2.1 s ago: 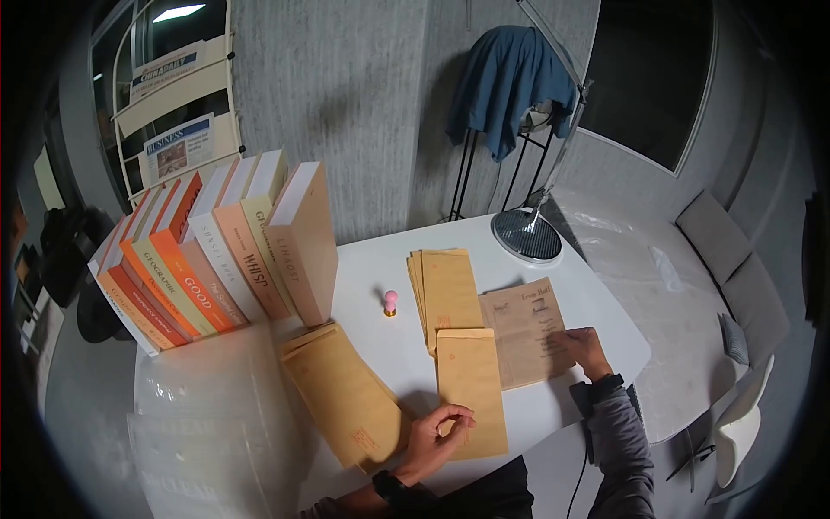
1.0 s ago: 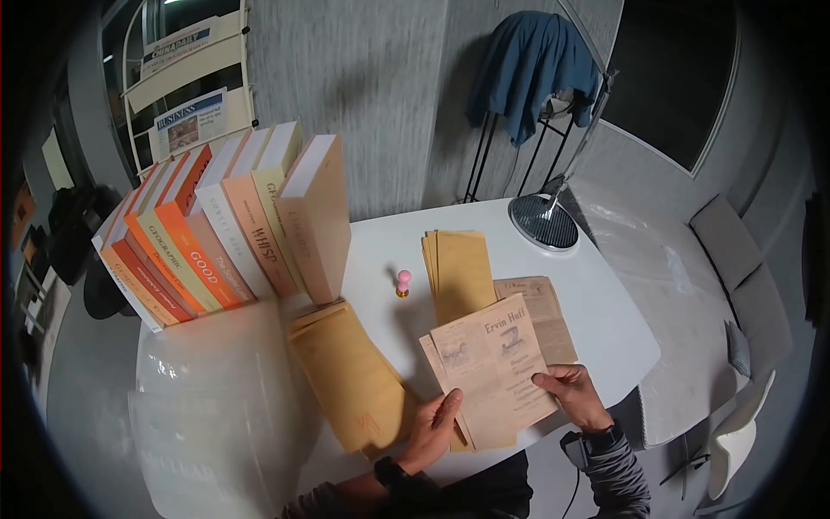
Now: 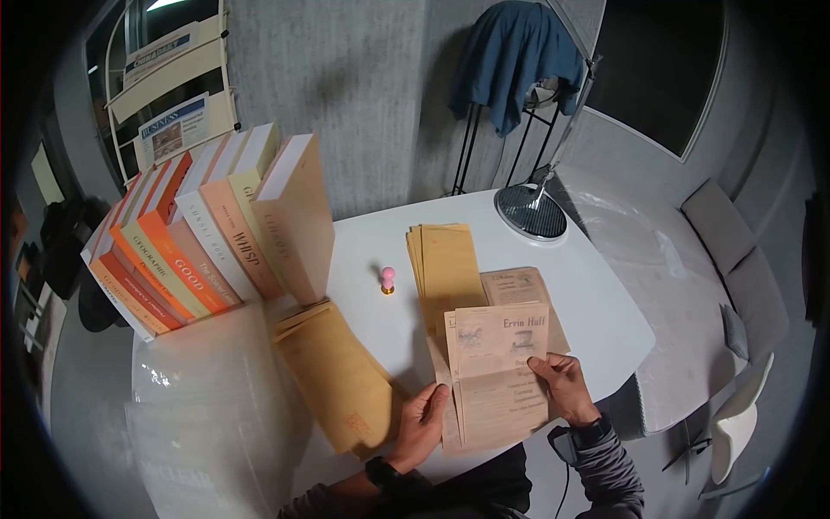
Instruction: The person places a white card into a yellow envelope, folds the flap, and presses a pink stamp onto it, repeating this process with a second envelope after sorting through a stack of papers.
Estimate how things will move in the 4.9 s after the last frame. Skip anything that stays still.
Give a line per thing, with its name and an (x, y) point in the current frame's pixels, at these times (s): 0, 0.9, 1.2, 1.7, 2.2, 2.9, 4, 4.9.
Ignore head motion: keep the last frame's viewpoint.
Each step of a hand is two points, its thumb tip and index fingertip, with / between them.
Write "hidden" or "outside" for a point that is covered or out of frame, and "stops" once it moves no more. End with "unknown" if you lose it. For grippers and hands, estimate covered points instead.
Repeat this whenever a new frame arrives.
printed paper sheets with white backs: (497, 378) (502, 373) (502, 377) (497, 381) (509, 370) (509, 372) (492, 388) (498, 395)
left hand: (445, 390)/(449, 385) (447, 391)/(452, 383) (445, 390)/(451, 390) (455, 396)/(457, 385) (446, 392)/(437, 362) (453, 394)/(457, 381) (454, 396)/(462, 393) (456, 397)/(446, 409)
right hand: (535, 362)/(526, 365) (567, 350)/(557, 353) (564, 356)/(554, 359) (540, 369)/(540, 363) (563, 357)/(555, 354) (564, 355)/(556, 352) (533, 376)/(526, 371) (546, 378)/(545, 371)

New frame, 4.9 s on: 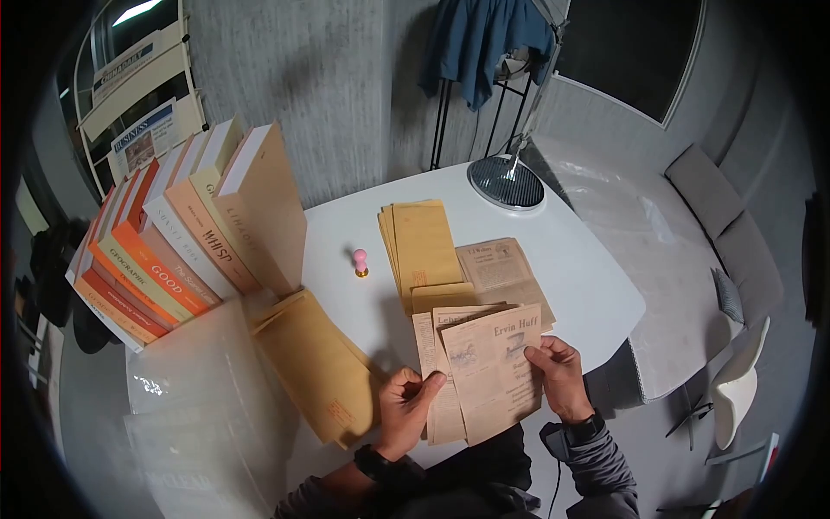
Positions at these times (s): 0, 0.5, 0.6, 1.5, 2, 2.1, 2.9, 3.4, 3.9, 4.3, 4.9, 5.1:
printed paper sheets with white backs: (481, 372) (489, 369) (483, 374) (486, 396) (469, 396) (477, 383) (470, 378) (501, 272) (481, 258) (485, 254) stops
yellow envelope: (442, 297) (442, 297) (442, 297) (442, 297) (442, 297) (442, 297) (442, 297) (442, 297) (442, 297) (468, 368) (470, 382) (478, 376)
left hand: (437, 377)/(427, 390) (429, 370)/(433, 378) (430, 371)/(434, 377) (448, 395)/(448, 382) (434, 383)/(441, 375) (421, 374)/(431, 357) (443, 386)/(441, 372) (450, 386)/(448, 374) (466, 399)/(457, 379) (478, 361)/(442, 313) (479, 381)/(454, 307) (484, 374)/(459, 296)
right hand: (531, 351)/(529, 343) (559, 339)/(551, 333) (543, 345)/(538, 338) (510, 365)/(502, 358) (501, 376)/(492, 360) (509, 368)/(502, 358) (490, 382)/(488, 375) (525, 277)/(512, 272) (505, 266)/(492, 258) (510, 263)/(496, 254) stops

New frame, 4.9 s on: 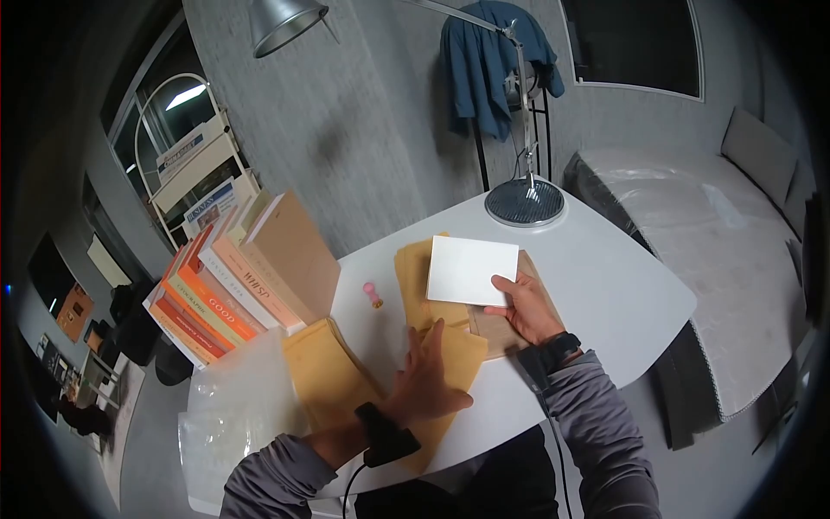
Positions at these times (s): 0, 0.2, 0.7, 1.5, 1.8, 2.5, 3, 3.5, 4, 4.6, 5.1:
printed paper sheets with white backs: (472, 271) (473, 270) (477, 265) (472, 271) (471, 272) (403, 292) (408, 299) (410, 312) (399, 324) (394, 329) (388, 338)
yellow envelope: (440, 394) (435, 385) (408, 354) (337, 379) (332, 368) (267, 363) (275, 346) (273, 343) (274, 343) (278, 340) (281, 336)
left hand: (462, 397)/(435, 323) (458, 388)/(427, 309) (442, 400)/(393, 270) (392, 414)/(383, 340) (392, 405)/(374, 332) (369, 386)/(336, 322) (370, 384)/(331, 318) (370, 378)/(327, 316) (372, 383)/(338, 320) (379, 382)/(337, 319) (380, 382)/(341, 321)
right hand: (496, 276)/(487, 273) (498, 274)/(488, 271) (499, 271)/(488, 265) (497, 273)/(488, 269) (496, 274)/(486, 271) (422, 286)/(420, 281) (424, 294)/(424, 291) (426, 302)/(425, 301) (411, 315)/(410, 317) (402, 323)/(403, 326) (393, 341)/(391, 335)

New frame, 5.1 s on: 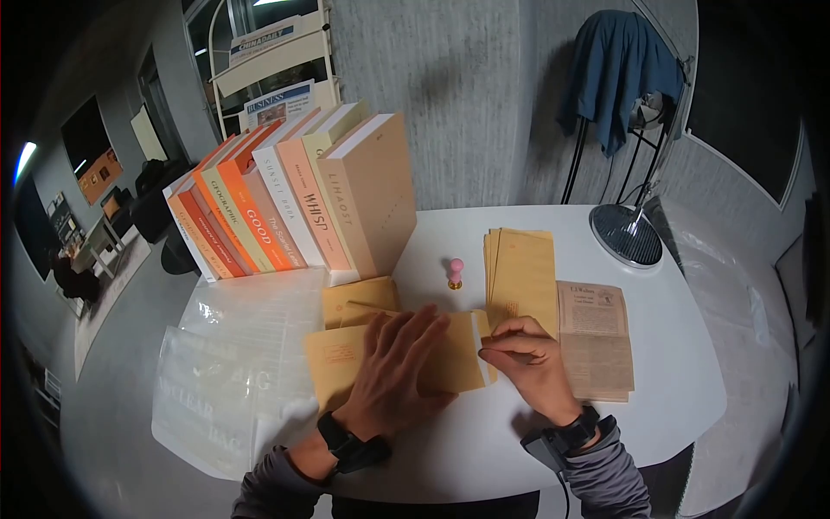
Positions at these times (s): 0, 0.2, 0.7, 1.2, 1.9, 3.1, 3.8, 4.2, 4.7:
yellow envelope: (398, 358) (402, 360) (453, 355) (463, 337) (466, 345) (477, 391) (496, 437) (501, 433) (494, 418)
yellow envelope: hidden hidden hidden hidden (375, 361) (392, 366) (387, 389) stops
left hand: (450, 396)/(440, 315) (453, 400)/(450, 323) (422, 352)/(386, 292) (396, 334)/(376, 292) (398, 335)/(417, 323) (456, 385)/(466, 389) (458, 381)/(473, 388) (471, 478)/(481, 441) outside
right hand: (486, 354)/(486, 345) (479, 363)/(475, 354) (522, 345)/(512, 333) (546, 316)/(532, 309) (527, 335)/(520, 330) (517, 336)/(505, 333) (493, 367)/(484, 358) (501, 362)/(493, 357) (503, 352)/(500, 345)

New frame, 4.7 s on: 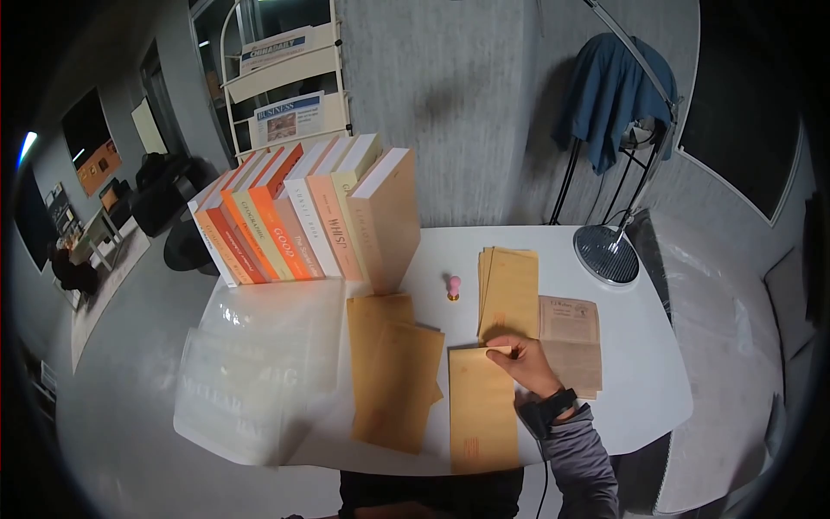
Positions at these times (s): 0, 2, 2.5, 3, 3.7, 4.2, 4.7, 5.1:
right hand: (490, 354)/(489, 348) (485, 458)/(487, 459) (483, 456)/(484, 457) outside outside (492, 511)/(481, 495) (492, 371)/(488, 343) (489, 379)/(488, 360)

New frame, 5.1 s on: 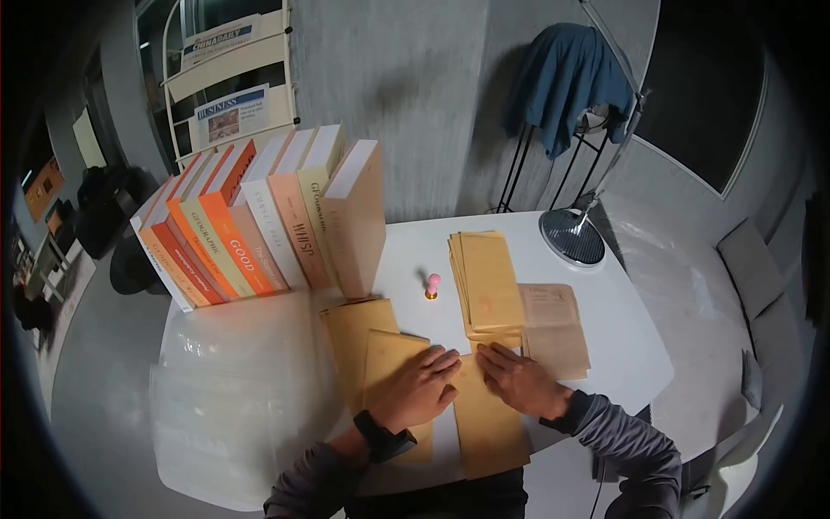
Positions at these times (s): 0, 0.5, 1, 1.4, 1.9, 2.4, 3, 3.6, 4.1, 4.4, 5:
yellow envelope: (490, 415) (482, 409) (482, 409) (482, 409) (482, 409) (486, 410) (490, 423) (433, 417) (412, 424) (406, 438) (380, 388)
pink stamp with gold base: (433, 285) (432, 285) (471, 352) (461, 364) (445, 302) stops
left hand: (457, 391)/(458, 364) (452, 387)/(448, 356) (452, 387)/(445, 352) (451, 388)/(443, 351) (451, 388)/(443, 354) (450, 388)/(450, 359) (455, 377)/(456, 356) (411, 337)/(409, 329) (364, 420)/(353, 411) (370, 439)/(352, 421) (333, 385)/(314, 364)
right hand: (489, 377)/(484, 357) (430, 290)/(436, 279) (469, 355)/(473, 346) (462, 368)/(462, 359) (444, 306)/(450, 301) (488, 371)/(508, 361) (494, 376)/(495, 376) (462, 401)/(457, 401) (437, 416)/(437, 415) (431, 423)/(428, 422) (400, 375)/(406, 368)

